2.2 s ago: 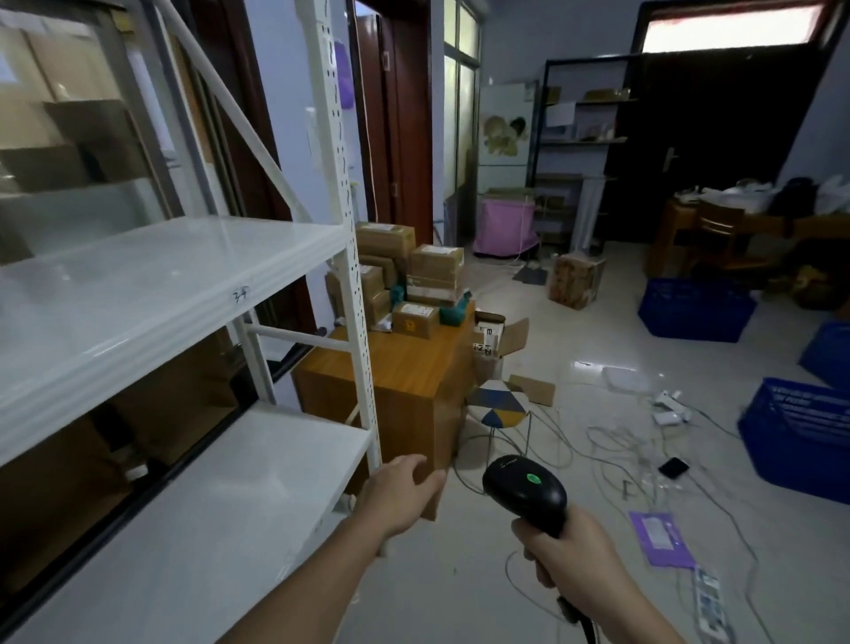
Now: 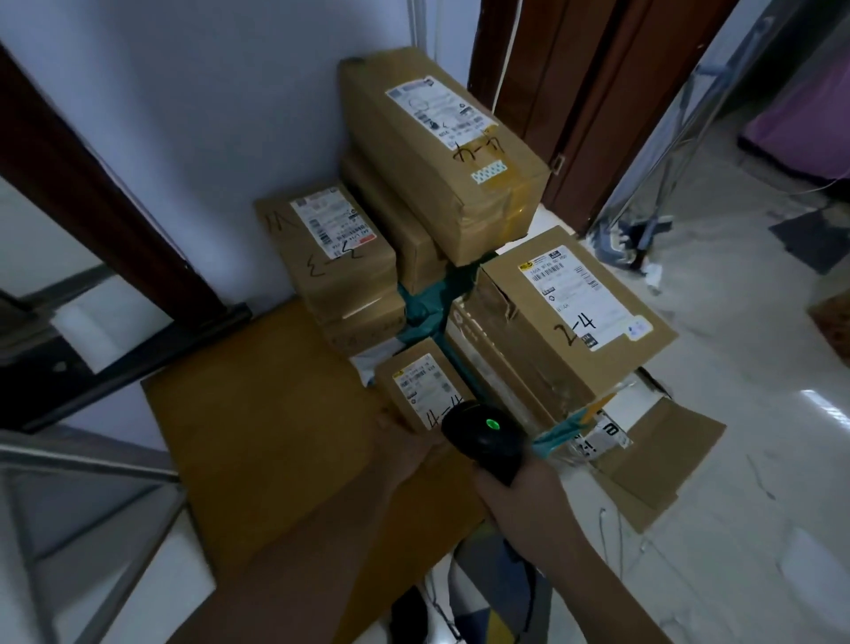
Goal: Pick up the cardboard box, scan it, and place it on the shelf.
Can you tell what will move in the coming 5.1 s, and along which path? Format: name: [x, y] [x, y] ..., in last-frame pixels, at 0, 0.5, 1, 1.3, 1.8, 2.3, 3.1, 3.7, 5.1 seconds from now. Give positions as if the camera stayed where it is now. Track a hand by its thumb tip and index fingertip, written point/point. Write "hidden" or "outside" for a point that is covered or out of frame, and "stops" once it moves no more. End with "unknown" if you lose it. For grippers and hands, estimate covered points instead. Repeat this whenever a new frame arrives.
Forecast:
black barcode scanner: [486, 437] [475, 437] [482, 486] outside hidden hidden hidden hidden hidden
small cardboard box marked 4-4: [424, 389] [413, 401] [392, 424] [297, 537] hidden hidden hidden hidden hidden
right hand: [480, 478]/[494, 488] [468, 475]/[484, 479] [470, 533]/[480, 547] outside unknown

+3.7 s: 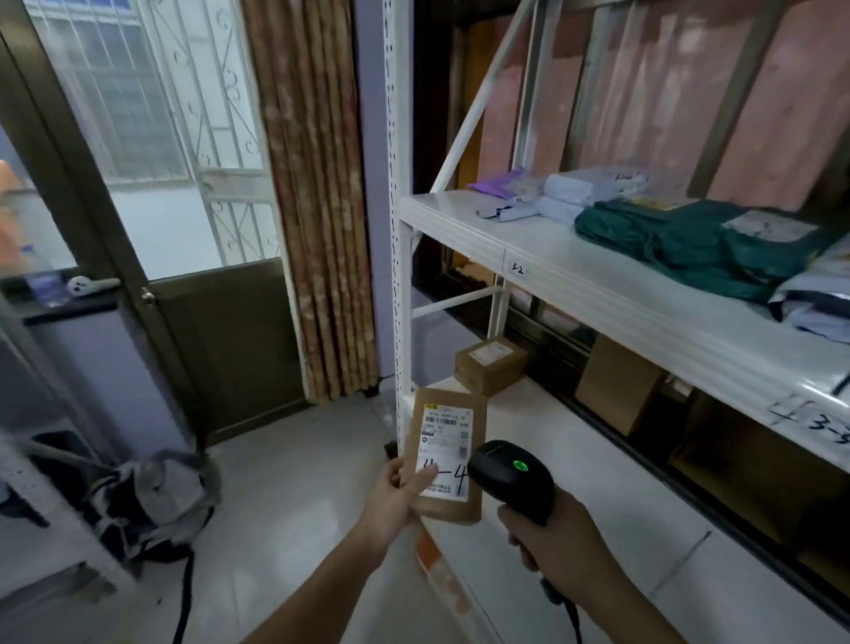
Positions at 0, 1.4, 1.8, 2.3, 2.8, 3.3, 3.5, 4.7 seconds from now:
black barcode scanner: [514, 479] [488, 386] [477, 383] [472, 389] [514, 433] outside outside hidden
small cardboard box marked 4-4: [445, 453] [481, 383] [484, 388] [504, 367] [505, 360] hidden hidden hidden
left hand: [437, 475]/[424, 468] [479, 393]/[478, 400] [477, 396]/[457, 412] [494, 380]/[496, 402] [546, 418]/[554, 419] outside outside unknown
right hand: [507, 517]/[514, 525] [475, 395]/[480, 390] [460, 391]/[461, 392] [456, 395]/[451, 397] [488, 435]/[482, 443] outside outside unknown

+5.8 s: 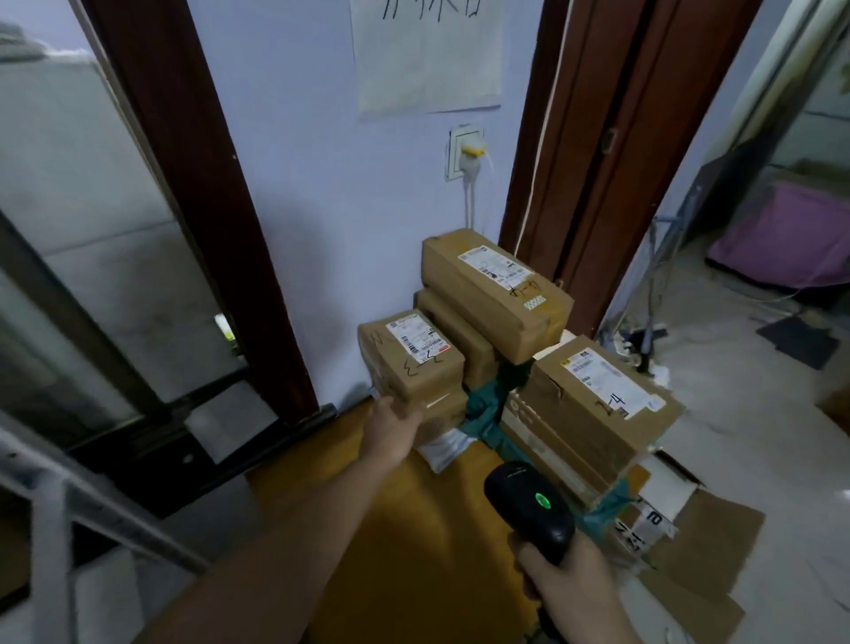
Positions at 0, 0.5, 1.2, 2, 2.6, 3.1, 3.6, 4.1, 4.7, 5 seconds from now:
black barcode scanner: [531, 509] [523, 451] [524, 434] [521, 484] [529, 521] [603, 563] outside outside outside outside
taped cardboard box marked W and 3-3: [412, 355] [412, 353] [427, 384] [423, 424] [438, 454] [462, 491] [511, 554] [508, 543] [471, 581] outside
left hand: [428, 398]/[410, 404] [426, 363]/[389, 384] [447, 421]/[394, 402] [436, 474]/[383, 448] [445, 524]/[378, 480] [493, 570]/[421, 531] outside/[481, 628] outside/[470, 619] outside outside
right hand: [502, 550]/[517, 528] [512, 485]/[519, 479] [510, 464]/[529, 476] [509, 523]/[519, 532] [516, 562]/[527, 580] [603, 620]/outside outside outside outside outside

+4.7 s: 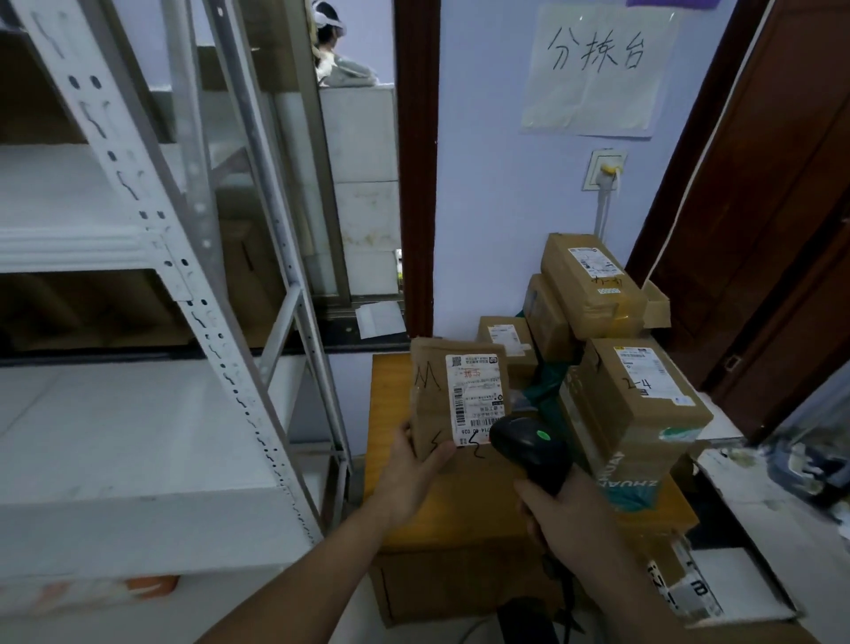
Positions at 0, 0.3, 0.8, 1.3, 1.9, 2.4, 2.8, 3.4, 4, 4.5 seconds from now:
black barcode scanner: [534, 449] [412, 476] [37, 542] outside outside outside outside outside outside outside
taped cardboard box marked W and 3-3: [461, 397] [353, 438] outside outside outside outside outside outside outside outside
left hand: [458, 445]/[420, 418] [343, 481]/[316, 458] outside outside outside outside outside outside outside outside
right hand: [516, 488]/[525, 509] [403, 523]/[413, 535] [40, 597]/[43, 609] outside outside outside outside outside outside outside

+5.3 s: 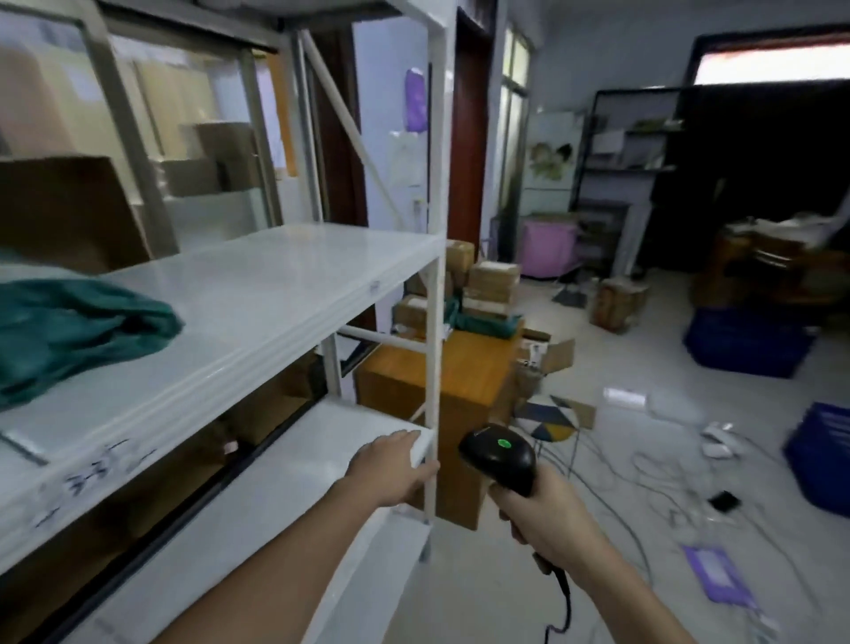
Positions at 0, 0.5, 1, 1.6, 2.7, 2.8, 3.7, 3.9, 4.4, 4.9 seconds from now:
black barcode scanner: [499, 457] [580, 378] [559, 315] [518, 278] [481, 295] [479, 293] [473, 282] [474, 282] [475, 284] [498, 293]
small cardboard box with white label: [414, 315] [414, 315] [414, 315] [414, 315] [419, 311] [426, 312] [454, 307] [452, 307] [451, 314] [455, 315]
left hand: [439, 458]/[421, 428] [533, 390]/[519, 371] [525, 332]/[518, 321] [494, 302]/[478, 299] [434, 308]/[421, 325] [440, 313]/[425, 322] [467, 310]/[446, 312] [467, 313]/[447, 307] [466, 322]/[445, 321] [472, 317]/[462, 329]
right hand: [492, 484]/[494, 487] [574, 398]/[575, 398] [555, 328]/[556, 328] [520, 287]/[522, 287] [481, 300]/[482, 299] [480, 298]/[482, 299] [476, 290]/[482, 288] [475, 290]/[479, 289] [477, 291]/[476, 289] [505, 302]/[511, 304]

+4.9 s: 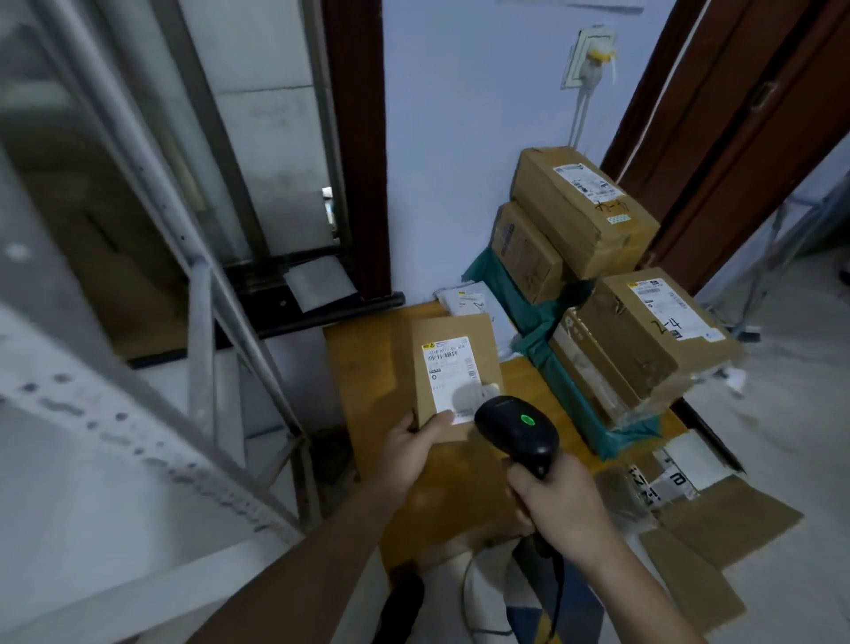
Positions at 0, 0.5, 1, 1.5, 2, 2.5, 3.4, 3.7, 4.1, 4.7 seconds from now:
black barcode scanner: [519, 433] outside outside hidden outside outside outside outside outside hidden
small cardboard box with white label: [456, 374] [344, 512] outside outside outside outside outside outside outside outside
left hand: [454, 418]/[440, 414] outside/[314, 603] outside unknown
right hand: [509, 474]/[515, 495] outside outside unknown

